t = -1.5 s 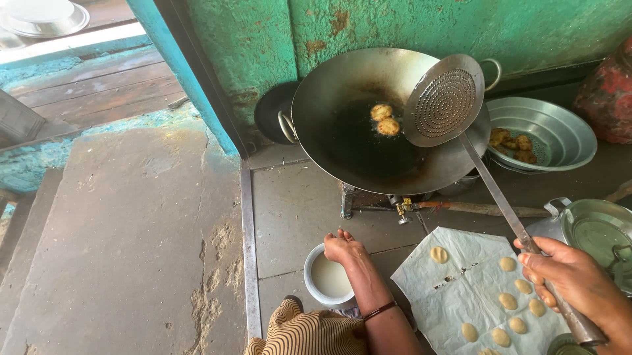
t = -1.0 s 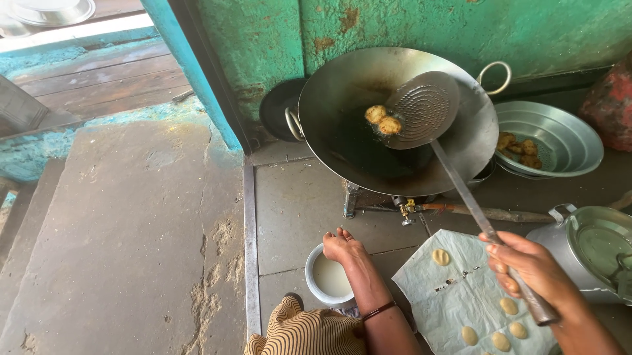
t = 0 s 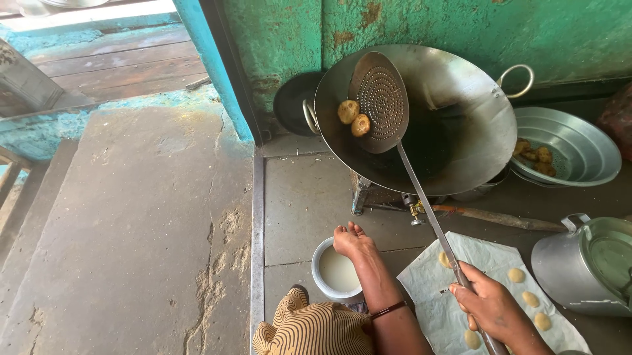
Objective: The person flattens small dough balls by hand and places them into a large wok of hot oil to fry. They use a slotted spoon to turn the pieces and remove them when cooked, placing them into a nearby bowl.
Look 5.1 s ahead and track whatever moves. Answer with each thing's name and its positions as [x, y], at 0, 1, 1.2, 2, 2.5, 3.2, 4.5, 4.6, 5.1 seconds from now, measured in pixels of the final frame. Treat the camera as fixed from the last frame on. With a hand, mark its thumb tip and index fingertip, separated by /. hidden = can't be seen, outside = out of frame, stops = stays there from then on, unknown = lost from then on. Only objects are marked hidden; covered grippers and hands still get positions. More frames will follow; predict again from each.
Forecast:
long-handled slotted metal spoon: [398, 143] [401, 144] [401, 143] [403, 144] [401, 143] [399, 149] outside outside [610, 173]
golden fried dough piece: [360, 125] [363, 130] [361, 129] [362, 129] [359, 129] [345, 125] hidden hidden hidden
left hand: [339, 228]/[342, 226] [344, 226]/[342, 222] [345, 226]/[344, 223] [346, 227]/[344, 223] [346, 227]/[344, 223] [348, 226]/[348, 224] [364, 224]/[368, 223] [366, 223]/[370, 222] [354, 220]/[359, 220]
right hand: [451, 287]/[451, 265] [460, 267]/[460, 257] [459, 266]/[460, 258] [463, 271]/[464, 259] [464, 275]/[466, 262] [477, 274]/[461, 270] [627, 279]/[627, 277] [630, 278]/[630, 278] outside

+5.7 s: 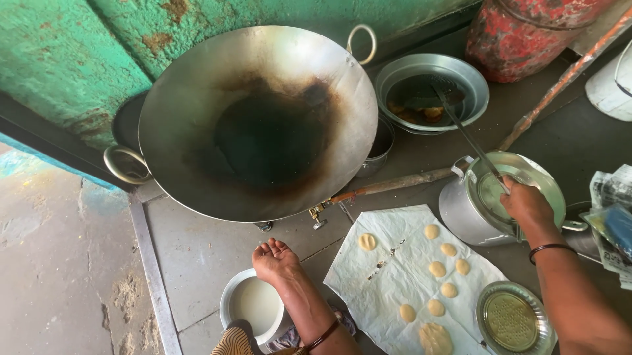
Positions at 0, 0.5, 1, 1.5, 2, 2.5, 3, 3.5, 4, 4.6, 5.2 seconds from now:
long-handled slotted metal spoon: [457, 123] [458, 127] [441, 125] stops
small pale dough piece: [432, 232] [432, 232] [432, 232] [432, 232] [432, 232] [432, 232] [427, 230] [409, 232] [391, 227] stops
left hand: [257, 249]/[262, 246] [260, 246]/[264, 245] [239, 250]/[244, 248] [231, 254]/[235, 253] [255, 247]/[258, 246] [258, 242]/[262, 240] [240, 243]/[243, 241] [237, 244]/[240, 242] stops
right hand: [501, 197]/[506, 176] [482, 185]/[491, 169] [423, 151]/[446, 128] [415, 149]/[425, 126] [470, 260]/[481, 257] [402, 242]/[420, 224] [427, 225]/[434, 219] [412, 224]/[414, 219] [396, 234]/[400, 215] [396, 221]/[400, 210] [388, 231]/[398, 210]

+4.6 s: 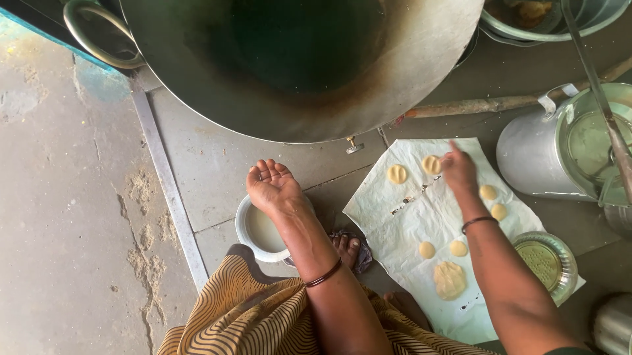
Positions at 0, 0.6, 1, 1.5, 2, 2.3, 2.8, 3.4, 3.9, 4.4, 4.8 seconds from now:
right hand: [443, 160]/[450, 146] [431, 171]/[451, 148] [412, 176]/[440, 149] [410, 190]/[438, 157] [406, 190]/[428, 157] [408, 183]/[431, 151] [413, 180]/[442, 147] [416, 197]/[437, 165] [405, 185]/[422, 156] [384, 199]/[406, 163] [381, 207]/[401, 173]

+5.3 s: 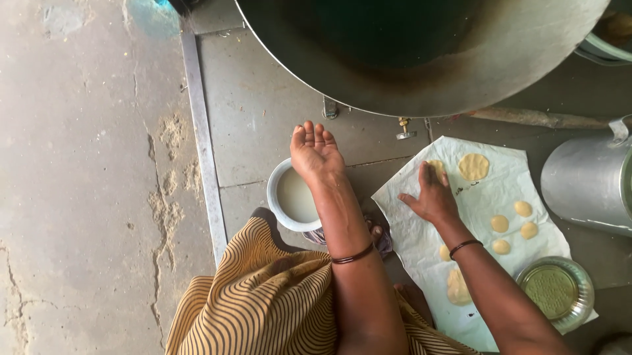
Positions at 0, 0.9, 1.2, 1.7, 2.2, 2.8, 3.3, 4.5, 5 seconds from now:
dimpled dough disc: [436, 172] [433, 172] [435, 173] [433, 173] [434, 174] [435, 178] [518, 57] [416, 2] [416, 2]
left hand: [298, 131]/[301, 128] [298, 131]/[302, 129] [300, 131]/[305, 129] [299, 133]/[303, 130] [299, 129]/[303, 128] [298, 130]/[303, 128] [295, 146]/[300, 143] [288, 136]/[291, 132] [289, 133]/[293, 131]
right hand: [403, 190]/[431, 159] [416, 190]/[449, 160] [414, 206]/[443, 173] [439, 176]/[450, 160] [442, 168]/[446, 166] [436, 174]/[437, 172] outside/[545, 34] [486, 160]/[495, 152] [479, 164]/[483, 160]

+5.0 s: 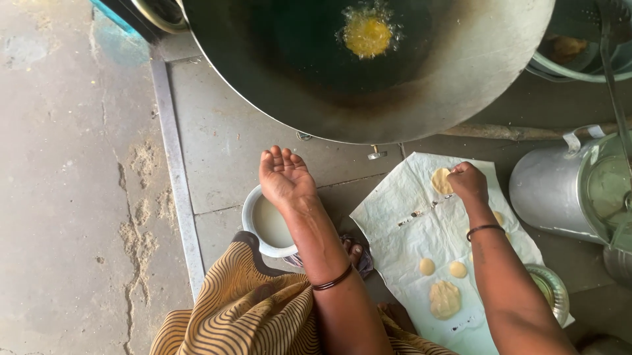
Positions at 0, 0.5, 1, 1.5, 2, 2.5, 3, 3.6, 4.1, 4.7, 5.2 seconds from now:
long-handled slotted metal spoon: [607, 69] [607, 69] [607, 69] [607, 69] [607, 69] [607, 69] [615, 99] outside outside outside [528, 18]
small pale dough piece: [441, 180] [447, 192] [485, 49] outside [371, 55] stops
left hand: [266, 155]/[270, 153] [265, 162]/[270, 160] [254, 176]/[260, 172] [239, 175]/[244, 171] [256, 155]/[252, 143] [503, 74]/[500, 59] [343, 108]/[346, 105] [313, 119]/[313, 113] [306, 126]/[308, 121] [295, 132]/[296, 125] [293, 132]/[294, 127]
right hand: [451, 176]/[455, 172] [451, 181]/[451, 181] outside/[525, 12] outside outside outside [613, 192]/outside outside outside [552, 240]/[550, 234] [545, 252]/[545, 251]

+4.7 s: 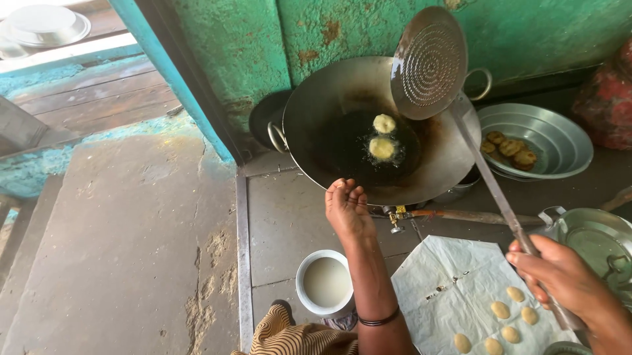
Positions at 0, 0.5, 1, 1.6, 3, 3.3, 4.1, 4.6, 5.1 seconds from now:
long-handled slotted metal spoon: [452, 106] [449, 133] [427, 142] [422, 146] [423, 147] [423, 146] [459, 129] [449, 142] [423, 142]
dimpled dough disc: [384, 123] [384, 123] [384, 123] [384, 123] [384, 123] [384, 123] [384, 123] [384, 123] [370, 117]
small pale dough piece: [381, 148] [381, 148] [381, 148] [381, 148] [381, 148] [381, 148] [381, 148] [381, 148] [368, 134]
left hand: [339, 184]/[339, 181] [338, 182]/[339, 180] [337, 184]/[338, 181] [336, 184]/[337, 182] [334, 184]/[335, 182] [333, 184]/[334, 182] [330, 184]/[330, 182] [328, 184]/[329, 183] [324, 186]/[324, 184]
right hand: [514, 256]/[516, 257] [513, 267]/[518, 271] [495, 273]/[498, 276] [489, 274]/[495, 279] [493, 274]/[497, 279] [492, 273]/[497, 279] [535, 272]/[533, 273] [530, 276]/[529, 277] [490, 256]/[487, 265]

